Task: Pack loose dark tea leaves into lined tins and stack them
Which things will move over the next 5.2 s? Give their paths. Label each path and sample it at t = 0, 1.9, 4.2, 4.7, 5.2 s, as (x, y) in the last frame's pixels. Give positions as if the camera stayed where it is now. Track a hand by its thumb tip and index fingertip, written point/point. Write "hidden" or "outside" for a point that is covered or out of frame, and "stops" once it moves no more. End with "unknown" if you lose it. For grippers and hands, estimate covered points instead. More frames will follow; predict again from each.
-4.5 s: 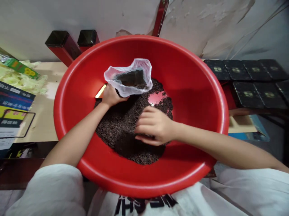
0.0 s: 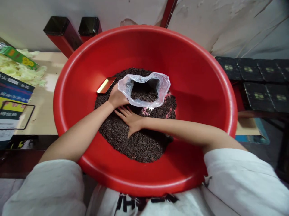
red rectangular tea tin with black rim: (144, 92) hidden hidden hidden (143, 100)
translucent plastic liner bag: (144, 90) hidden hidden hidden (144, 96)
right hand: (126, 141)/(115, 112) (140, 97)/(136, 91) (147, 129)/(140, 114) (141, 109)/(138, 94) (147, 96)/(145, 94)

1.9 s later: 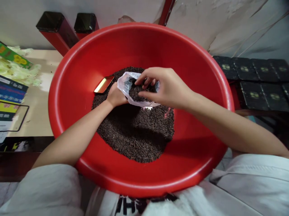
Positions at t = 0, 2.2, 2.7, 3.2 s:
right hand: (139, 97)/(135, 91) (148, 130)/(140, 115) (140, 109)/(137, 94) (146, 96)/(143, 94)

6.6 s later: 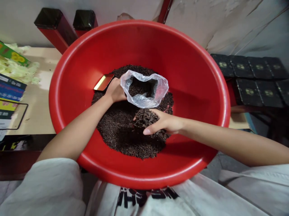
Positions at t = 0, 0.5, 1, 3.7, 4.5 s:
red rectangular tea tin with black rim: hidden hidden (138, 85) (137, 88) (134, 90)
translucent plastic liner bag: hidden hidden (142, 79) (137, 85) (136, 84)
right hand: (145, 136)/(136, 123) (141, 89)/(139, 82) (137, 100)/(134, 96) (138, 85)/(137, 79) (160, 81)/(166, 89)

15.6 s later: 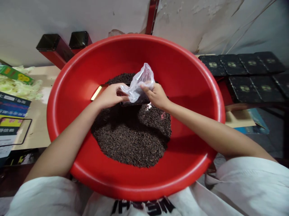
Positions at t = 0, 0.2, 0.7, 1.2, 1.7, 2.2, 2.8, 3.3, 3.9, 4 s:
red rectangular tea tin with black rim: (134, 99) (135, 100) (136, 99) (134, 100) (136, 100) (134, 93) (133, 92) (130, 95) stops
translucent plastic liner bag: (139, 84) (139, 88) (135, 94) (139, 94) (137, 95) (135, 92) (134, 92) (129, 91) stops
black tin lid with gold interior: (99, 93) (99, 93) (99, 93) (99, 93) (99, 93) (99, 93) (99, 93) (102, 91) (103, 56) (111, 57)
left hand: (131, 99)/(130, 93) (135, 97)/(130, 96) (137, 97)/(130, 96) (135, 102)/(136, 102) (134, 96)/(132, 91) (135, 102)/(133, 89) (129, 99)/(132, 92) (104, 101)/(102, 95) (95, 71)/(96, 64) (99, 70)/(101, 63)
right hand: (139, 83)/(135, 88) (136, 89)/(136, 86) (135, 99)/(137, 103) (138, 91)/(140, 93) (138, 97)/(137, 86) (135, 108)/(128, 91) (136, 110)/(129, 90) (132, 100)/(126, 92) (135, 92)/(130, 92) (136, 91)/(133, 91)

